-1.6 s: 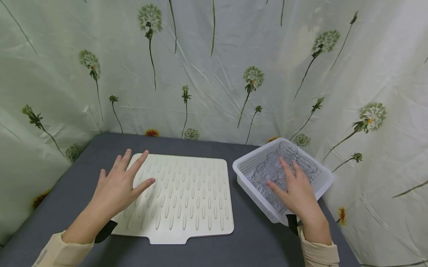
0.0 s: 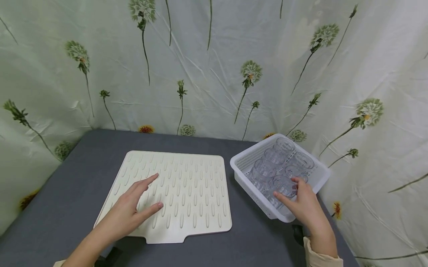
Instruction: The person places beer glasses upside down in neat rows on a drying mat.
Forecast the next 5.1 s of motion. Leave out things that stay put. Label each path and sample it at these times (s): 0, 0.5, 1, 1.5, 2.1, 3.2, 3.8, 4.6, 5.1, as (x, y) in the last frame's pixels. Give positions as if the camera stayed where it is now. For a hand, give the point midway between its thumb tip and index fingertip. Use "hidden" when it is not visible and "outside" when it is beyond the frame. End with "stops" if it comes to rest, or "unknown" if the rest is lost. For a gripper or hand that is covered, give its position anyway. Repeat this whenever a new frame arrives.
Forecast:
clear beer glass with handle: (278, 191) (278, 191) (278, 191) (278, 189) (281, 190) (288, 189) (292, 188) stops
left hand: (158, 190) (161, 194) (165, 198) (166, 200) (167, 201) (165, 199) (164, 197) (164, 193) (163, 190)
right hand: (283, 187) (281, 186) (281, 185) (283, 185) (286, 184) (299, 182) (310, 182) (316, 182) (315, 182)

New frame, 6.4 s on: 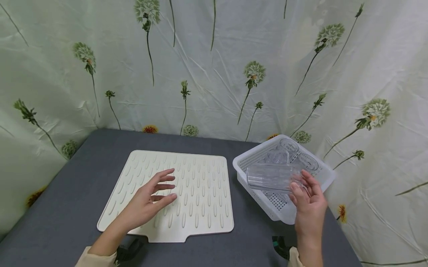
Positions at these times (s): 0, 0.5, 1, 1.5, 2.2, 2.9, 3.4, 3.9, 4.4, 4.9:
clear beer glass with handle: (276, 178) (256, 176) (237, 177) (224, 180) (209, 187) (203, 192) (196, 190) (187, 186) (179, 177) (169, 166)
left hand: (174, 183) (178, 183) (183, 184) (184, 184) (183, 182) (180, 182) (175, 179) (168, 175) (158, 168) (149, 158)
right hand: (297, 177) (276, 175) (256, 177) (243, 179) (228, 185) (221, 192) (216, 192) (211, 192) (210, 190) (220, 187)

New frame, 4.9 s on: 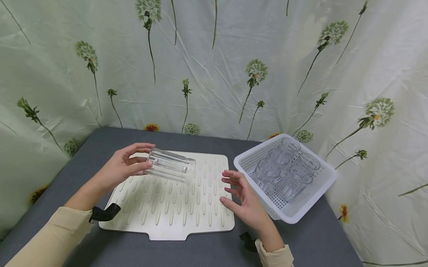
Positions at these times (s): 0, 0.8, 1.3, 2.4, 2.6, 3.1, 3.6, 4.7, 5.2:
clear beer glass with handle: (170, 165) (157, 156) (147, 151) (137, 151) (137, 151) (139, 151) stops
left hand: (150, 156) (140, 148) (132, 143) (132, 143) (135, 145) (137, 146) (139, 146) (147, 145) (145, 141)
right hand: (221, 186) (237, 183) (245, 182) (266, 179) (270, 179) (278, 178) (281, 177) (271, 172) (269, 167)

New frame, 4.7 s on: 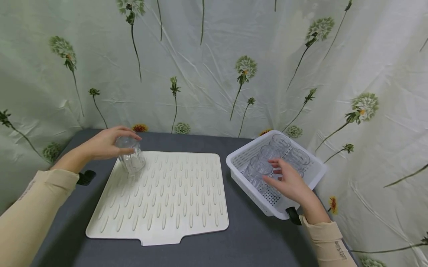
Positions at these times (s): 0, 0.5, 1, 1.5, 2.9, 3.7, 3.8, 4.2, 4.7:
clear beer glass with handle: (256, 172) (256, 172) (256, 172) (256, 172) (261, 169) stops
left hand: (134, 147) (132, 142) (130, 140) (129, 140) (115, 143) (110, 158) (111, 160) (118, 166) (127, 176)
right hand: (263, 170) (261, 165) (259, 164) (257, 165) (263, 163) (275, 160) (276, 160) (278, 161) (278, 165)

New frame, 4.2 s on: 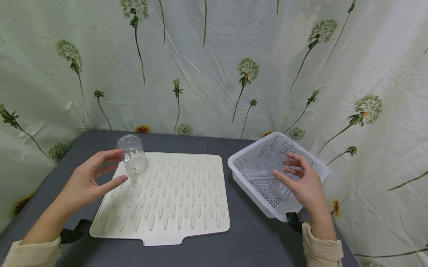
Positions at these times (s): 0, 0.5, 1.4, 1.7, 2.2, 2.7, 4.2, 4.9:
clear beer glass with handle: (266, 168) (263, 169) (245, 171) (238, 173) (230, 176) (218, 183) (199, 193) (197, 190)
left hand: (121, 167) (130, 177) (144, 184) (148, 184) (158, 186) (169, 188) (180, 192) (178, 186)
right hand: (279, 163) (280, 167) (263, 172) (256, 174) (249, 177) (238, 184) (220, 193) (219, 192)

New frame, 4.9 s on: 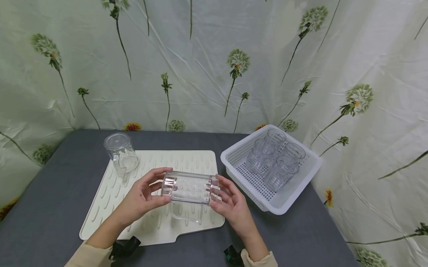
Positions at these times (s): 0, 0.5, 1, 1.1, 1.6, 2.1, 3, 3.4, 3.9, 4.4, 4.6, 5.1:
clear beer glass with handle: (189, 188) (183, 178) (177, 171) (176, 168) (172, 160) (170, 155) (169, 151) (167, 150) stops
left hand: (169, 185) (161, 176) (156, 168) (156, 166) (152, 157) (153, 152) (153, 146) (153, 145) (156, 144) stops
right hand: (211, 189) (213, 187) (216, 185) (219, 185) (233, 179) (240, 176) (248, 173) (252, 173) (269, 169) (281, 165) (284, 164) (286, 164)

